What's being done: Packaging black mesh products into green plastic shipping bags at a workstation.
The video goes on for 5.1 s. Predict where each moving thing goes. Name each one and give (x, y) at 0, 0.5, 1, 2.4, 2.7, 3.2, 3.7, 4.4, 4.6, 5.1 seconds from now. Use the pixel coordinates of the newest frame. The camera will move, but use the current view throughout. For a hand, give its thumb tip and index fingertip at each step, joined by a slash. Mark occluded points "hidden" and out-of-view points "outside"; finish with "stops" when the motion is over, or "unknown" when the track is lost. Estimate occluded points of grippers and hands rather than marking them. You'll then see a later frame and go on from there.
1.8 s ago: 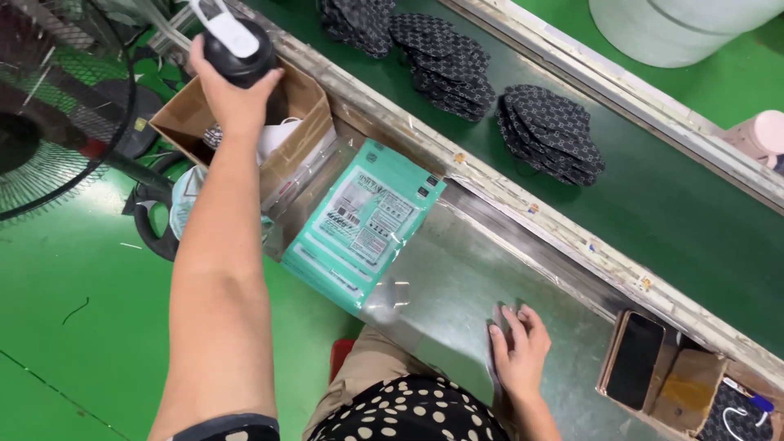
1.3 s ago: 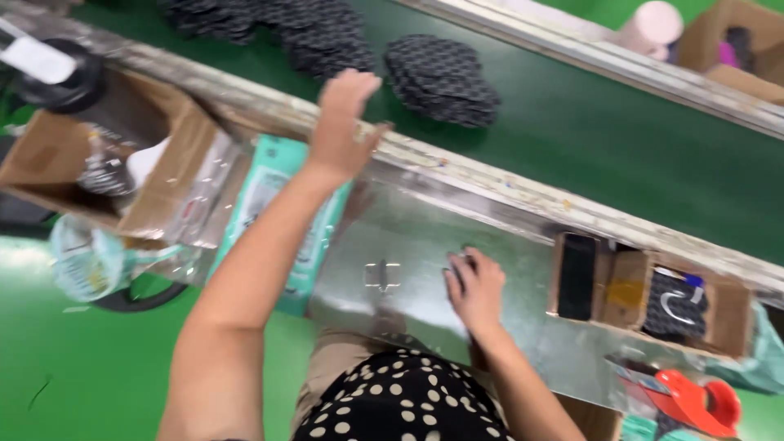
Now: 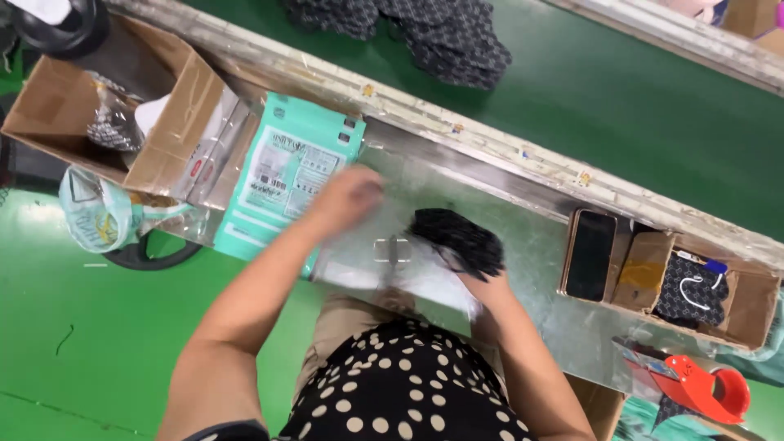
stack of black patterned masks: (458, 241) (462, 244) (471, 230) (426, 271) (423, 254) (696, 120) stops
stack of black patterned masks: (451, 43) (451, 43) (451, 43) (451, 43) (451, 43) (450, 28) (449, 223) (465, 250) (460, 241) (479, 217)
green plastic bag: (298, 169) (314, 173) (390, 216) (429, 266) (431, 252) (705, 112) stops
green plastic bag: hidden hidden (300, 174) (300, 174) (300, 174) (300, 174) (300, 174) (300, 174) (293, 184) (383, 188)
left hand: (376, 199)/(379, 181) (345, 174)/(334, 165) (426, 237)/(433, 214) (441, 241)/(440, 232) (441, 225)/(436, 216) (453, 88)/(453, 28) (426, 251)/(436, 186) (327, 144)/(330, 135) (311, 141)/(307, 128) (406, 223)/(410, 216)
right hand: (444, 262)/(446, 235) (455, 267)/(455, 249) (432, 254)/(432, 239) (449, 243)/(452, 236) (460, 248)/(471, 250) (495, 255)/(506, 233) (436, 266)/(474, 221) (450, 255)/(455, 235) (454, 256)/(451, 232) (457, 234)/(458, 226)

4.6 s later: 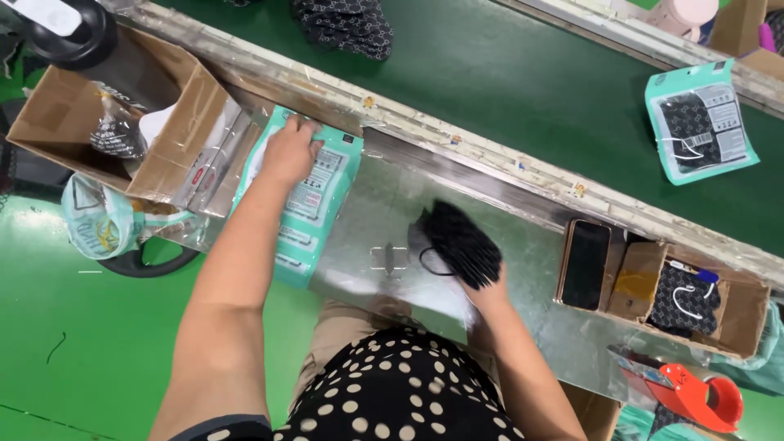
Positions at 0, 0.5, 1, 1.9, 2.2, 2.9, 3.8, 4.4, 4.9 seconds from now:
stack of black patterned masks: (463, 244) (483, 220) (456, 237) (422, 261) (418, 250) (723, 132) stops
stack of black patterned masks: (343, 25) (343, 25) (343, 25) (343, 25) (343, 25) (466, 46) (504, 242) (472, 240) (486, 245)
green plastic bag: (300, 181) (392, 187) (411, 244) (425, 256) (426, 245) (725, 121) stops
green plastic bag: hidden (339, 189) (387, 181) (387, 181) (387, 181) (387, 181) (387, 181) (387, 181) (371, 200)
left hand: (317, 140)/(314, 127) (411, 224)/(415, 217) (427, 210)/(426, 208) (448, 230)/(443, 224) (446, 219)/(425, 211) (466, 73)/(480, 47) (500, 125)/(487, 106) (438, 246)/(453, 200) (389, 182)/(379, 169)
right hand: (456, 258)/(454, 235) (460, 237)/(460, 229) (441, 259)/(441, 245) (450, 242)/(449, 234) (457, 243)/(464, 244) (511, 232)/(512, 221) (499, 258)/(508, 238) (450, 258)/(475, 222) (465, 260)/(467, 244)

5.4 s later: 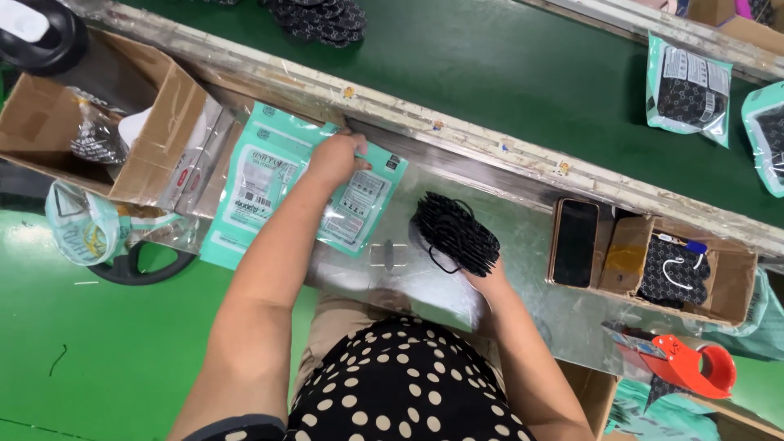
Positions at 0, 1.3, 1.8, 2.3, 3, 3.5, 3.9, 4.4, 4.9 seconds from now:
stack of black patterned masks: (456, 234) (436, 230) (419, 237) (434, 245) (743, 92) stops
stack of black patterned masks: (316, 20) (316, 20) (316, 20) (316, 20) (435, 32) (491, 214) (463, 243) (497, 228) (504, 217)
green plastic bag: (352, 194) (428, 223) (435, 223) (460, 237) (751, 87) stops
green plastic bag: hidden (402, 171) (402, 171) (402, 171) (402, 171) (402, 171) (402, 171) (385, 186) (430, 186)
left hand: (367, 171)/(361, 152) (416, 201)/(414, 201) (423, 189)/(423, 187) (435, 217)/(429, 212) (457, 91)/(455, 26) (450, 243)/(469, 169) (446, 247)/(463, 199) (412, 193)/(410, 179) (428, 240)/(436, 230)
right hand: (458, 252)/(455, 239) (426, 255)/(427, 230) (428, 247)/(429, 235) (439, 227)/(439, 225) (496, 232)/(488, 229) (489, 236)/(499, 215) (451, 251)/(462, 215) (485, 250)/(483, 234) (477, 234)/(484, 220)

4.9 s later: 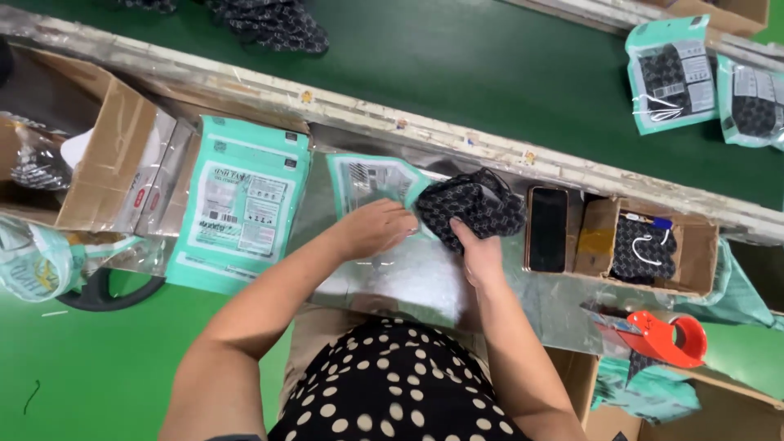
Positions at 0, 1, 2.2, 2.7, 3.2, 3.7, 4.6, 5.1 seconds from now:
stack of black patterned masks: (470, 208) (384, 240) (390, 244) (593, 125) (731, 132) stops
stack of black patterned masks: (272, 25) (272, 25) (272, 25) (272, 25) outside (412, 210) (430, 227) (459, 206)
green plastic bag: (374, 194) (387, 244) (394, 241) (584, 103) (721, 115) stops
green plastic bag: (244, 194) (244, 194) (244, 194) (244, 194) (244, 194) (244, 194) (250, 208) (392, 189)
left hand: (404, 237)/(410, 227) (414, 190)/(402, 192) (411, 206)/(392, 206) (327, 78)/(315, 64) (265, 33)/(263, 21) (399, 236)/(400, 174) (260, 182)/(244, 176) (376, 224)/(383, 217)
right hand: (451, 225)/(457, 211) (423, 249)/(424, 236) (428, 226)/(433, 224) (502, 198)/(496, 193) (445, 221)/(445, 218) (425, 242)/(447, 197) (427, 243)/(415, 227) (434, 217)/(436, 205)

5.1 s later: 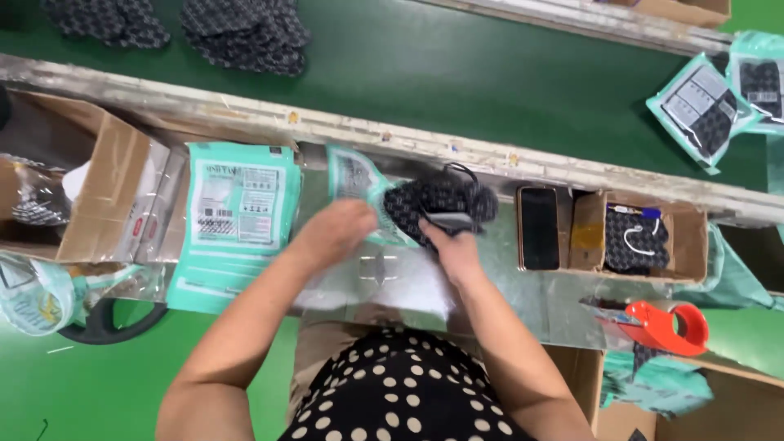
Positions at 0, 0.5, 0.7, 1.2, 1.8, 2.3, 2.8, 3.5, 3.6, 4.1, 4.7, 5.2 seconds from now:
stack of black patterned masks: (439, 208) (390, 230) (367, 264) (346, 259) (354, 258) (398, 174) (668, 107) stops
stack of black patterned masks: (247, 34) (247, 34) (247, 34) (247, 34) (247, 34) (247, 34) (240, 10) (400, 220) (394, 236) (405, 241) (407, 212) (433, 206)
green plastic bag: (365, 196) (351, 253) (353, 257) (345, 256) (356, 253) (410, 174) (662, 93) stops
green plastic bag: (240, 206) (240, 206) (240, 206) (240, 206) (240, 206) (240, 206) (240, 206) (240, 206) (240, 206) (233, 211) (304, 199) (334, 203)
left hand: (361, 232)/(368, 224) (367, 205)/(369, 206) (390, 215)/(385, 216) (386, 226)/(380, 220) (378, 217)/(371, 213) (323, 142)/(322, 140) (256, 50)/(255, 41) (388, 273)/(370, 186) (372, 250)/(367, 190) (257, 165)/(242, 148) (338, 226)/(351, 214) (361, 240)/(363, 235)
right hand: (420, 221)/(421, 208) (396, 264)/(394, 238) (383, 264)/(375, 254) (392, 252)/(388, 242) (395, 233)/(396, 226) (442, 212)/(439, 211) (426, 227)/(429, 213) (391, 265)/(442, 194) (394, 253)/(433, 198) (408, 252)/(405, 227) (391, 241)/(389, 225) (413, 225)/(414, 216)

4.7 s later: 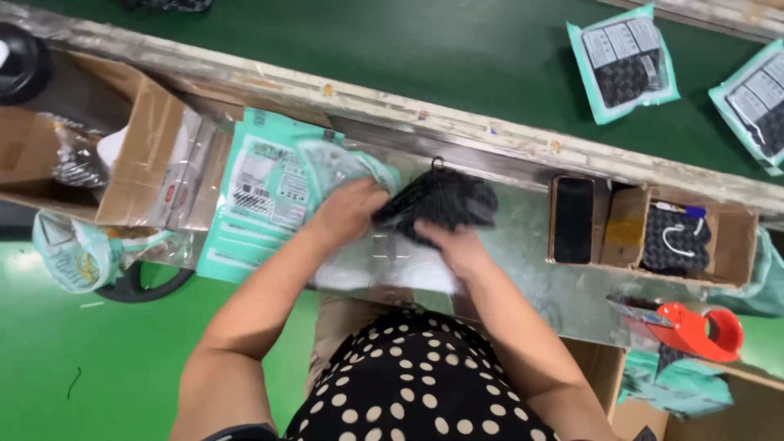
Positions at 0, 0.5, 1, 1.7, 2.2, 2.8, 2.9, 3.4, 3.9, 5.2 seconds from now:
stack of black patterned masks: (441, 205) (468, 201) (423, 228) (397, 252) (396, 247) (658, 81) stops
stack of black patterned masks: (169, 5) (169, 5) (169, 5) (169, 5) (169, 5) outside outside (437, 211) (428, 252) (445, 219)
green plastic bag: (345, 181) (374, 189) (387, 241) (403, 249) (403, 242) (659, 66) stops
green plastic bag: (272, 179) (272, 179) (272, 179) (272, 179) (272, 179) (272, 179) (272, 179) (272, 179) (272, 179) (369, 228)
left hand: (370, 212)/(384, 201) (391, 228)/(394, 223) (400, 205)/(398, 203) (420, 216)/(417, 212) (411, 210)/(402, 206) (306, 36)/outside (290, 23)/(288, 7) (414, 232)/(408, 177) (401, 240)/(413, 212) (395, 195)/(385, 164)
right hand: (420, 232)/(419, 215) (444, 218)/(445, 209) (416, 261)/(412, 243) (439, 223)/(450, 200) (428, 231)/(437, 227) (456, 218)/(462, 210) (453, 219)/(459, 209) (441, 233)/(455, 200) (433, 246)/(435, 213) (422, 241)/(422, 228)

